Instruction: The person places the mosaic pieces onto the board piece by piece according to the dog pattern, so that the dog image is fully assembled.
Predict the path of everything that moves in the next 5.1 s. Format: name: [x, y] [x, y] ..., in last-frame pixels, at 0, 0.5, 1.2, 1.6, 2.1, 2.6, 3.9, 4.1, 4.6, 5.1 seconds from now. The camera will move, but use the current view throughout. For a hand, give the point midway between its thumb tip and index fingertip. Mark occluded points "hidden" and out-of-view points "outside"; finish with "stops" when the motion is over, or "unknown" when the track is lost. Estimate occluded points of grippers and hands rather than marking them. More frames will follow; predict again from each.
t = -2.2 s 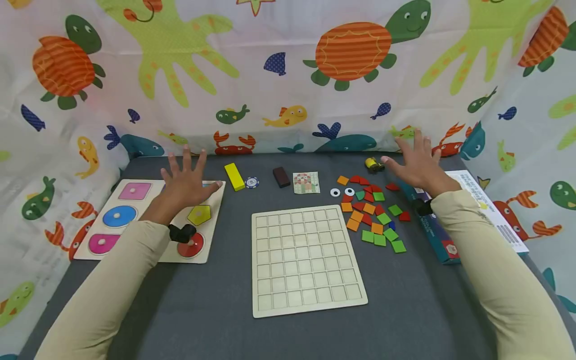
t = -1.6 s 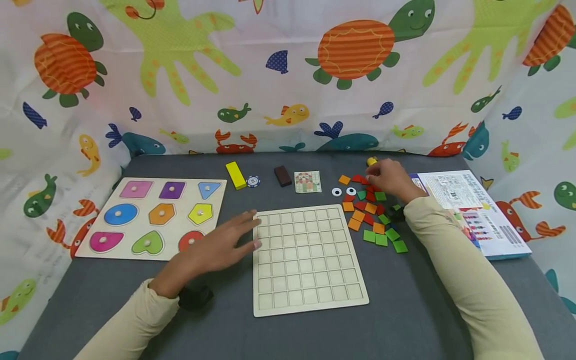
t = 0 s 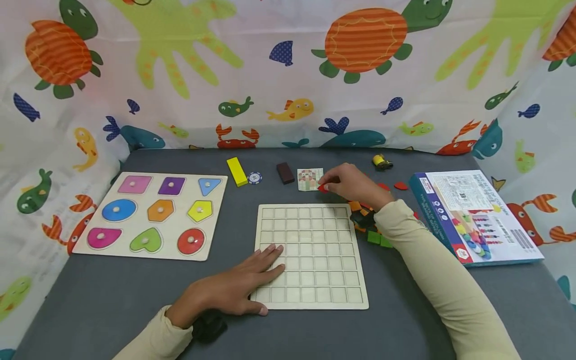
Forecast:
red quarter-circle tile: [321, 188] [284, 206] [280, 213] stops
orange square tile: [349, 178] [349, 178] [349, 178] [349, 178] [349, 178] [348, 178] [344, 179] [339, 181] [307, 200] [291, 210]
right hand: [325, 186] [286, 202] [279, 210] [281, 209] [319, 188] [352, 174] [346, 176] [340, 178] [310, 194] [292, 206]

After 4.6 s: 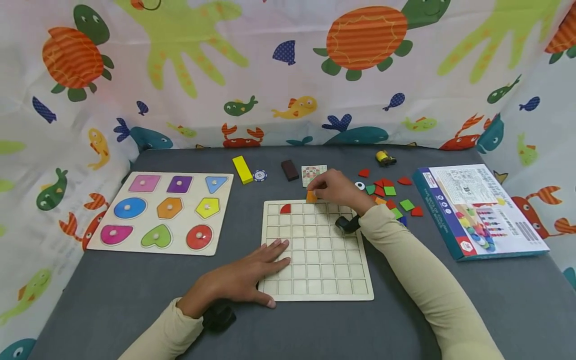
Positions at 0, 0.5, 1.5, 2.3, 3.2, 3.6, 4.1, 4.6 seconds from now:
orange square tile: [311, 197] [296, 206] stops
red quarter-circle tile: [364, 173] [364, 173] [364, 173] [363, 174] [363, 173] [363, 170] [341, 183] [319, 192]
right hand: [314, 191] [297, 202] [326, 184] [359, 172] [365, 175] [361, 173] [341, 181] [319, 190]

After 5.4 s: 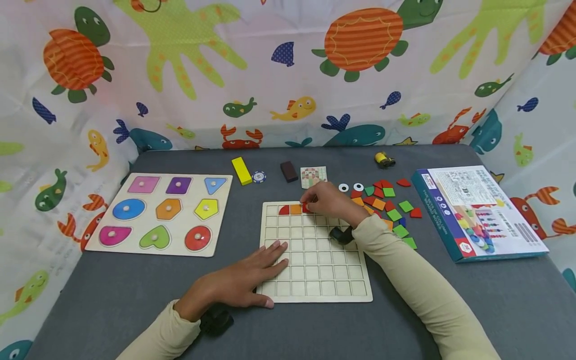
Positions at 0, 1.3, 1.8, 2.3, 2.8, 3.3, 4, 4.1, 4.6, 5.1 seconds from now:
red quarter-circle tile: hidden hidden hidden [361, 189] [357, 187] [329, 192] [304, 197] [298, 199] [280, 210] [272, 219]
right hand: [306, 205] [338, 191] [353, 191] [358, 193] [355, 189] [329, 192] [303, 196] [297, 198] [283, 207] [274, 216]

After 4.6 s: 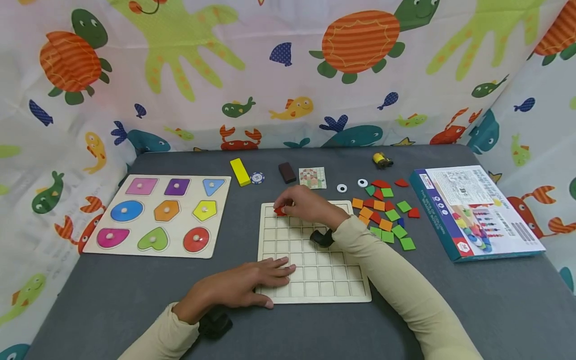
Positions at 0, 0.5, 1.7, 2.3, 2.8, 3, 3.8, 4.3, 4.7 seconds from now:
red quarter-circle tile: [279, 211] [271, 220] stops
right hand: [281, 208] [272, 217] [269, 222] [288, 206] [320, 202] [334, 205] [371, 229] [371, 230] [365, 225]

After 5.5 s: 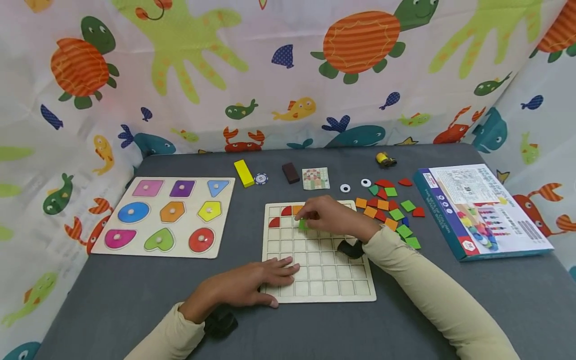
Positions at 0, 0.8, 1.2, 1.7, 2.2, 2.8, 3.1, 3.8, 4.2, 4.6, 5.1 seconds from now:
green square tile: [303, 226] [273, 232] stops
red quarter-circle tile: [382, 194] [382, 194] [382, 194] [382, 194] [382, 194] [382, 194] [382, 194] [382, 194] [386, 193] [387, 188] [346, 202]
right hand: [303, 222] [273, 228] [273, 229] [274, 229] [282, 225] [319, 213] [343, 201] [380, 193] [385, 197] [385, 194] [347, 198]

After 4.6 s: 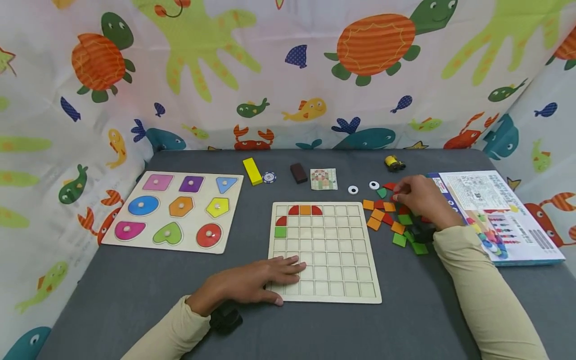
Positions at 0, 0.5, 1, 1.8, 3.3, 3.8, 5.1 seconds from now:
red quarter-circle tile: [396, 191] [355, 203] [318, 210] [284, 238] [279, 244] stops
right hand: [394, 197] [355, 199] [319, 208] [286, 233] [306, 218] [367, 201] [351, 189]

